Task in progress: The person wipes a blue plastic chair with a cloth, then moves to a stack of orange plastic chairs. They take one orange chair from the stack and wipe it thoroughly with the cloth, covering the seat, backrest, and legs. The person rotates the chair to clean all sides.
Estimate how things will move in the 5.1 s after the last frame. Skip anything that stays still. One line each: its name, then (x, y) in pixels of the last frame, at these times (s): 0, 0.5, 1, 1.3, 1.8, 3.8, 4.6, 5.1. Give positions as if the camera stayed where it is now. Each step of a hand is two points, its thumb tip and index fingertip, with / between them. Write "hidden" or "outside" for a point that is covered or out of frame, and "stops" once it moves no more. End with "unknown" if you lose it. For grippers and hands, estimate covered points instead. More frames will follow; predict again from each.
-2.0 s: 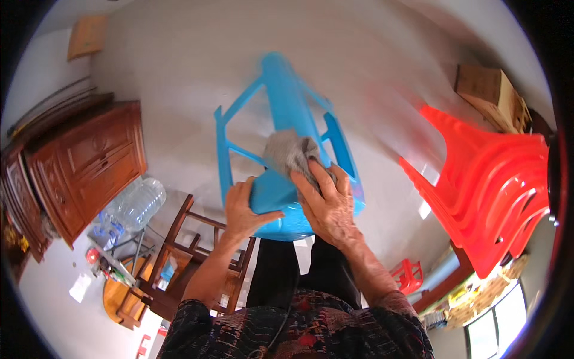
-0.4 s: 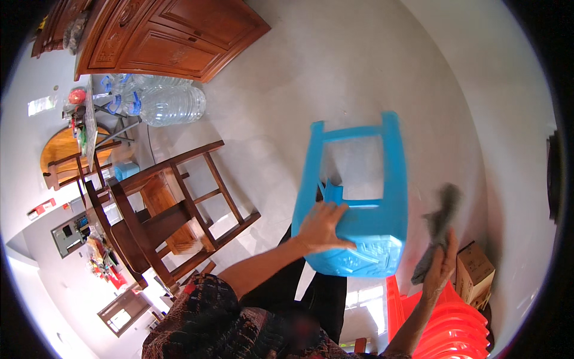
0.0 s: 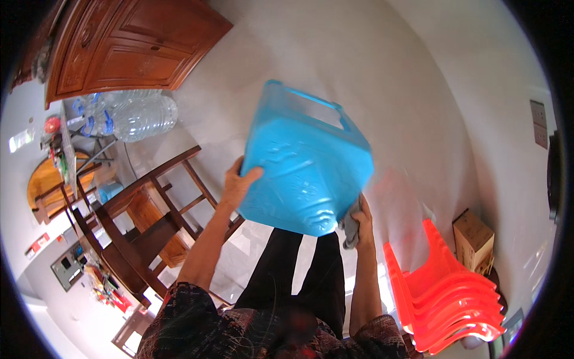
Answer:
blue plastic stool: (305, 162) (226, 133) (227, 131) (232, 129) (265, 152) stops
grey cleaning cloth: (351, 225) (274, 135) (310, 213) (329, 271) (334, 306) (327, 333) (303, 314) (309, 298)
small red plastic stool: (323, 331) (323, 331) (323, 331) (323, 331) (323, 331) (323, 331) (321, 321) (334, 312)
left hand: (260, 169)/(252, 159) (176, 150)/(189, 150) (171, 143)/(175, 149) (193, 113)/(173, 106) (432, 286)/(437, 270) (415, 316)/(435, 314) (410, 317)/(431, 321) (409, 314)/(426, 320)
right hand: (353, 214)/(356, 192) (263, 143)/(271, 122) (311, 212)/(316, 201) (337, 266)/(336, 265) (343, 305)/(339, 302) (324, 333)/(326, 334) (306, 311)/(304, 312) (323, 302)/(319, 301)

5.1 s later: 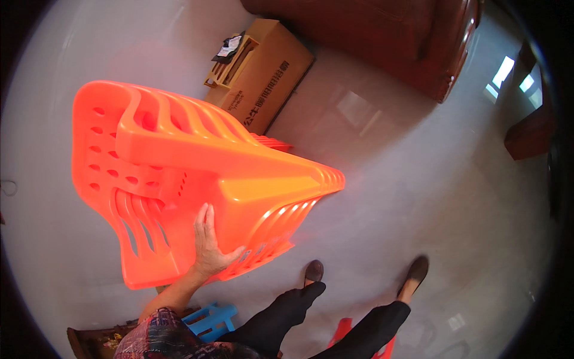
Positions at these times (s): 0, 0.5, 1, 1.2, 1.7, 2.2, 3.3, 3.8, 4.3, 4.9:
grey cleaning cloth: (395, 338) (325, 329) (377, 275) (404, 235) (189, 109) (193, 115) (66, 233) (100, 334) hidden hidden
orange plastic armchair: (179, 187) (179, 187) (179, 187) (179, 187) (177, 195) (176, 194) (140, 201) (152, 213) (147, 302) outside
small red plastic stool: (359, 341) (321, 320) (249, 338) stops
left hand: (241, 248)/(211, 208) (238, 246)/(209, 208) (244, 244)/(213, 208) (248, 244)/(218, 210) (128, 284)/(129, 274) (124, 256)/(131, 245) (89, 265)/(87, 254) (81, 266)/(78, 256) (72, 263)/(69, 254) (122, 307)/(127, 307)
right hand: (413, 319)/(414, 324) (407, 309)/(407, 313) (419, 288)/(417, 291) (401, 231)/(400, 230) (169, 130)/(191, 95) (175, 125)/(189, 109) (44, 202)/(80, 224) (60, 330)/(66, 307) unknown

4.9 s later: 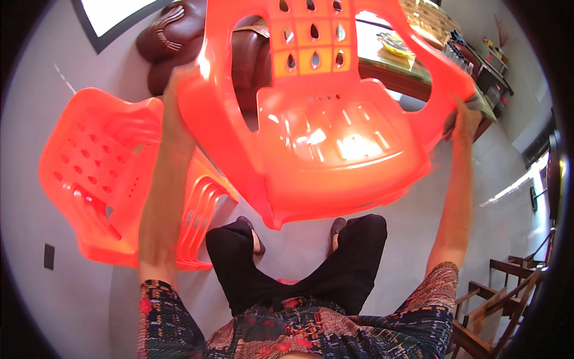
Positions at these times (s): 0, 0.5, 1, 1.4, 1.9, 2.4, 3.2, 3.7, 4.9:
grey cleaning cloth: (459, 117) (416, 142) (425, 157) (366, 193) (327, 182) (312, 148) (313, 193) (294, 155) (355, 226)
orange plastic armchair: (326, 106) (307, 149) (305, 157) (310, 157) (306, 156) (295, 168) (305, 161) (303, 162) (306, 159)
left hand: (182, 75)/(196, 72) (211, 154)/(215, 147) (232, 195)/(232, 182) (251, 184)/(243, 158) (254, 197)/(253, 189) (252, 207)/(255, 195) (259, 201)/(262, 198) (259, 205)/(266, 198) (258, 190)/(259, 190)
right hand: (455, 89)/(456, 111) (404, 130)/(406, 137) (412, 154)/(419, 150) (347, 198)/(358, 185) (317, 195)/(318, 181) (299, 156)/(306, 143) (304, 208)/(303, 193) (284, 167)/(286, 152) (347, 220)/(361, 228)

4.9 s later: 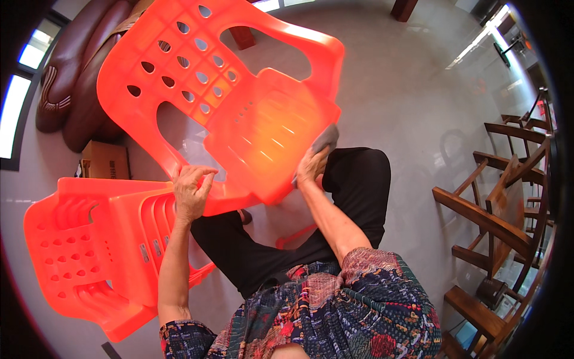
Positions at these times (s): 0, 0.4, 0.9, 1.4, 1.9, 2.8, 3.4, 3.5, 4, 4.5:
grey cleaning cloth: (321, 148) (276, 184) (285, 124) (263, 175) (223, 132) (307, 120) (283, 153) (283, 140) (265, 139) (272, 104)
orange plastic armchair: (246, 113) (242, 116) (232, 120) (228, 116) (223, 111) (236, 113) (233, 108) (234, 108) (231, 110) (228, 107)
left hand: (212, 175)/(214, 174) (213, 173)/(214, 171) (214, 176)/(216, 173) (216, 176)/(217, 172) (217, 181)/(218, 175) (194, 184)/(188, 182) (201, 185)/(193, 185) (202, 188)/(194, 186) (203, 185)/(193, 183) (206, 192)/(196, 188)
right hand: (310, 147)/(328, 147) (277, 202)/(276, 183) (276, 137)/(275, 121) (260, 196)/(251, 187) (220, 146)/(215, 131) (301, 131)/(298, 114) (278, 166)/(274, 151) (280, 149)/(274, 134) (263, 150)/(251, 140) (268, 115)/(261, 102)

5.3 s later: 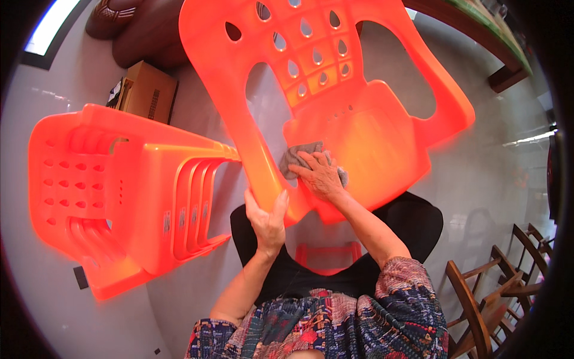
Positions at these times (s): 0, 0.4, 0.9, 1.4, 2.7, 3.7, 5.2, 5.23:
grey cleaning cloth: (308, 162) (302, 202) (274, 201) (248, 149) (206, 43) (259, 169) outside outside
orange plastic armchair: (337, 115) (343, 122) (344, 124) (335, 123) (322, 112) (331, 121) (330, 96) (330, 96)
left hand: (283, 192)/(267, 182) (261, 183)/(264, 174) (245, 193)/(267, 186) (257, 187)/(263, 169) (272, 194)/(273, 181) (239, 197)/(265, 172) (268, 147)/(225, 116) (268, 147)/(225, 116)
right hand: (304, 174)/(295, 163) (308, 200)/(303, 187) (281, 224)/(272, 215) (259, 162)/(246, 156) (204, 66)/(190, 53) (267, 195)/(254, 179) outside outside

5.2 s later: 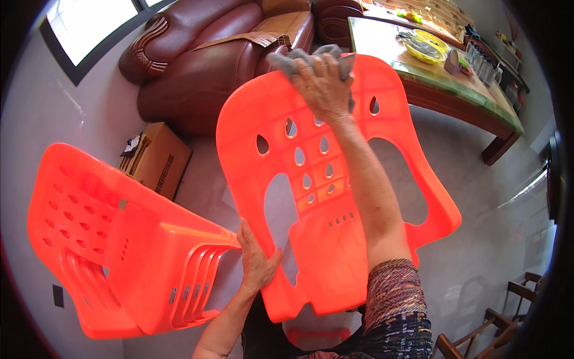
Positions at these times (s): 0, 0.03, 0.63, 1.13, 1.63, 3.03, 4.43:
grey cleaning cloth: (312, 63) (323, 61) (329, 101) (312, 111) (360, 111) (325, 145) (264, 126)
left hand: (277, 250)/(243, 218) (277, 250)/(243, 219) (281, 250)/(244, 219) (282, 251)/(244, 220) (282, 253)/(244, 221) (283, 248)/(244, 218) (288, 246)/(246, 217)
right hand: (294, 81)/(298, 60) (305, 78)/(310, 57) (300, 117)/(321, 96) (305, 132)/(307, 109) (333, 118)/(354, 105) (320, 164)/(320, 147) (269, 158)/(261, 138)

